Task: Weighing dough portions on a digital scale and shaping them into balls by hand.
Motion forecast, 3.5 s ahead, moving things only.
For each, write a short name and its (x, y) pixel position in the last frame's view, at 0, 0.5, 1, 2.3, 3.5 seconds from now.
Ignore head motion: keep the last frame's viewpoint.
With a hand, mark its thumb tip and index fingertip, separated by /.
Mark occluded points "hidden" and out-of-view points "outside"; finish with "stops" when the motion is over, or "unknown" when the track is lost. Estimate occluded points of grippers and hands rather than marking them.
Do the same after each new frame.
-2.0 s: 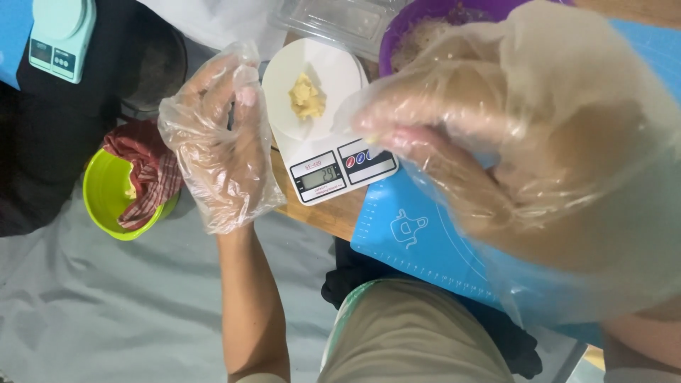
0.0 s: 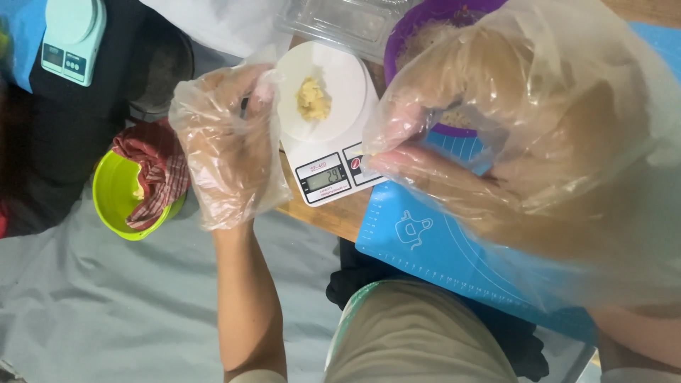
yellow dough portion: (313, 99) (313, 99) (313, 99) (323, 103) (668, 87)
left hand: (267, 82)/(271, 71) (268, 83)/(271, 70) (263, 85)/(267, 71) (339, 119)/(318, 78) outside

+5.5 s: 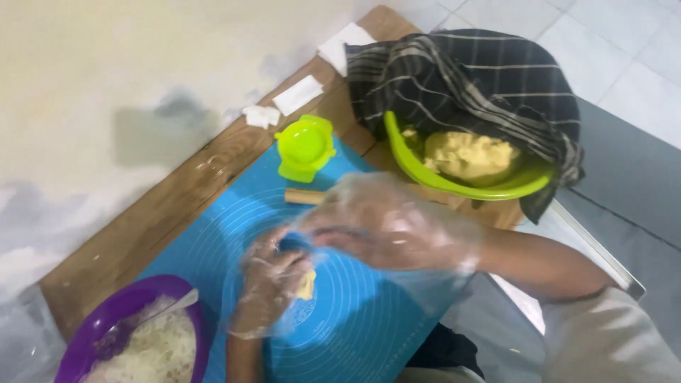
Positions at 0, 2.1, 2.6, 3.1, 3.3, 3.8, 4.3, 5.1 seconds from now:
yellow dough portion: (305, 283) (300, 267) (283, 244) (267, 221) (262, 226) (262, 230) (229, 231) (248, 253)
purple colander of noodles: (133, 346) (133, 346) (133, 346) (131, 358) (126, 358) (103, 373) stops
left hand: (297, 260)/(296, 233) (322, 264)/(300, 238) (284, 212)/(290, 210) (234, 258)/(220, 276) (236, 247)/(228, 261) (232, 214)/(266, 180) (245, 246)/(213, 216) (245, 252)/(246, 234)
right hand: (315, 233)/(297, 226) (404, 321)/(405, 312) (234, 326)/(230, 304) (178, 310)/(187, 289) (172, 310)/(183, 287) (150, 334)/(163, 318) (220, 244)/(209, 212) (250, 260)/(239, 244)

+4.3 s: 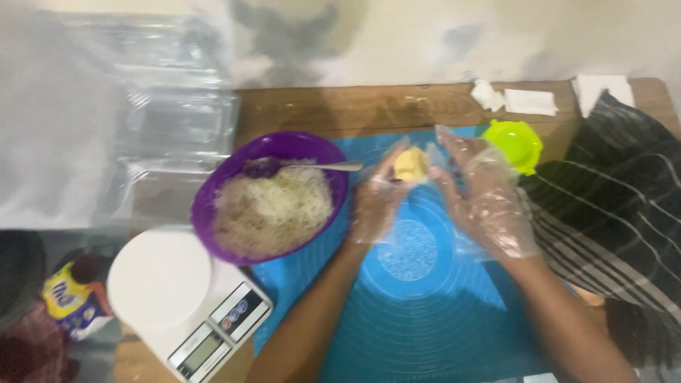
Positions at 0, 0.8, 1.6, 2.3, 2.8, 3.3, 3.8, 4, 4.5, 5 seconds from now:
yellow dough portion: (411, 165) (421, 193) (437, 183) (427, 182) (423, 178) (430, 183) stops
left hand: (421, 186)/(403, 144) (419, 191)/(425, 178) (433, 222)/(441, 185) (438, 203)/(442, 180) (439, 193)/(443, 181) (426, 188)/(435, 172) (417, 188)/(416, 176) (426, 198)/(429, 173) (422, 196)/(424, 173) (423, 199)/(415, 193)
right hand: (423, 171)/(432, 140) (420, 200)/(422, 181) (452, 176)/(453, 168) (436, 186)/(437, 171) (439, 185)/(436, 170) (445, 181)/(443, 171) (436, 184)/(435, 166) (438, 189)/(437, 170) (444, 182)/(440, 171) (438, 186)/(436, 172)

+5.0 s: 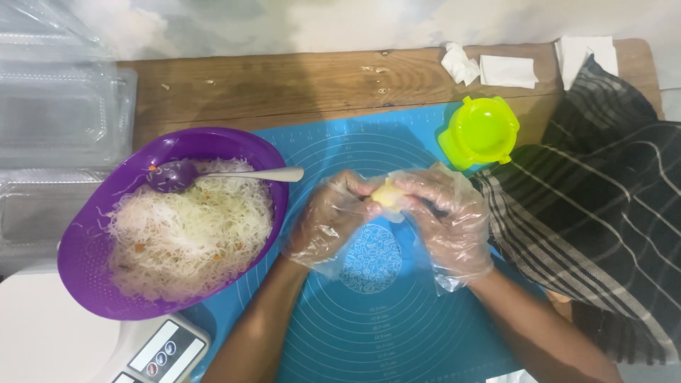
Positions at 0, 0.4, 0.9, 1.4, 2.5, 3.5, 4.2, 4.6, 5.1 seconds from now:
yellow dough portion: (387, 195) (397, 209) (388, 191) (387, 201) (383, 192) (388, 197) (393, 201) (385, 197) (391, 208)
left hand: (385, 210)/(375, 202) (402, 226)/(399, 192) (383, 208)/(377, 186) (368, 217)/(378, 184) (383, 197)/(371, 194) (386, 203)/(381, 195) (402, 216)/(402, 178) (386, 216)/(390, 185) (389, 219)/(396, 185)
right hand: (402, 198)/(399, 182) (413, 192)/(414, 182) (392, 202)/(394, 187) (397, 189)/(393, 184) (395, 197)/(391, 181) (393, 202)/(398, 190) (409, 194)/(406, 182) (392, 190)/(386, 183) (411, 201)/(403, 186)

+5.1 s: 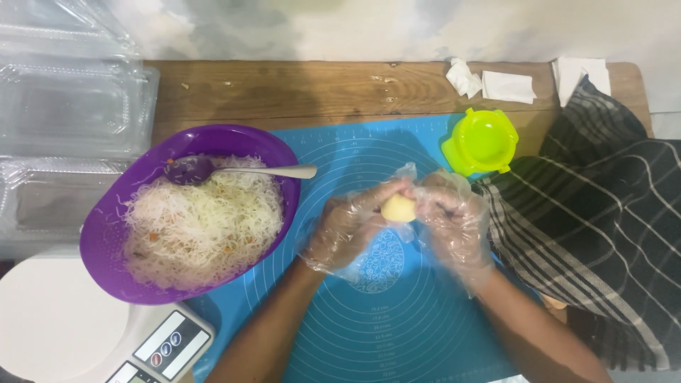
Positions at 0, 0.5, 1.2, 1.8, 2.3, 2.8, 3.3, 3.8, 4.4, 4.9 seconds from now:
yellow dough portion: (398, 209) (396, 205) (397, 193) (397, 199) (390, 198) (390, 203) (387, 188) (390, 200) (392, 195) (396, 189)
left hand: (396, 220)/(405, 186) (400, 221)/(402, 181) (407, 208)/(403, 171) (392, 224)/(398, 201) (403, 211)/(397, 167) (407, 229)/(403, 178) (412, 211)/(394, 163) (414, 217)/(403, 175) (409, 210)/(400, 175) (383, 202)/(382, 191)
right hand: (417, 203)/(410, 189) (416, 198)/(411, 180) (402, 203)/(410, 180) (409, 205)/(420, 184) (409, 206)/(409, 188) (408, 198)/(408, 189) (404, 197)/(405, 181) (400, 188)/(403, 178) (402, 201)/(405, 179) (406, 191)/(404, 178)

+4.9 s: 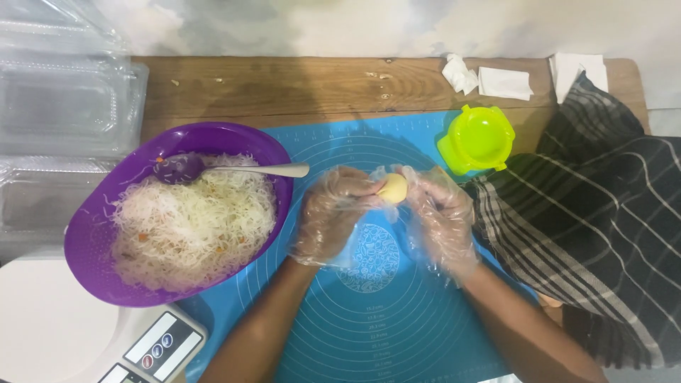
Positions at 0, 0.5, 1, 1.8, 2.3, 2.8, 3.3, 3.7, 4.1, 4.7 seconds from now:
yellow dough portion: (393, 188) (387, 190) (386, 187) (389, 187) (401, 188) (401, 191) (388, 195) (365, 182) (392, 199) (394, 186)
left hand: (380, 201)/(378, 190) (371, 190)/(368, 173) (367, 187)/(369, 183) (382, 193)/(374, 171) (390, 199)/(386, 183) (389, 198)/(392, 168) (405, 206)/(403, 191) (386, 207)/(390, 201) (384, 208)/(377, 202) (385, 198)/(379, 189)
right hand: (403, 190)/(400, 177) (393, 198)/(397, 170) (390, 200)/(396, 175) (406, 192)/(398, 174) (378, 201)/(391, 166) (395, 191)/(401, 185) (397, 208)/(402, 198) (395, 203)/(397, 193) (378, 219)/(389, 176) (394, 201)/(402, 167)

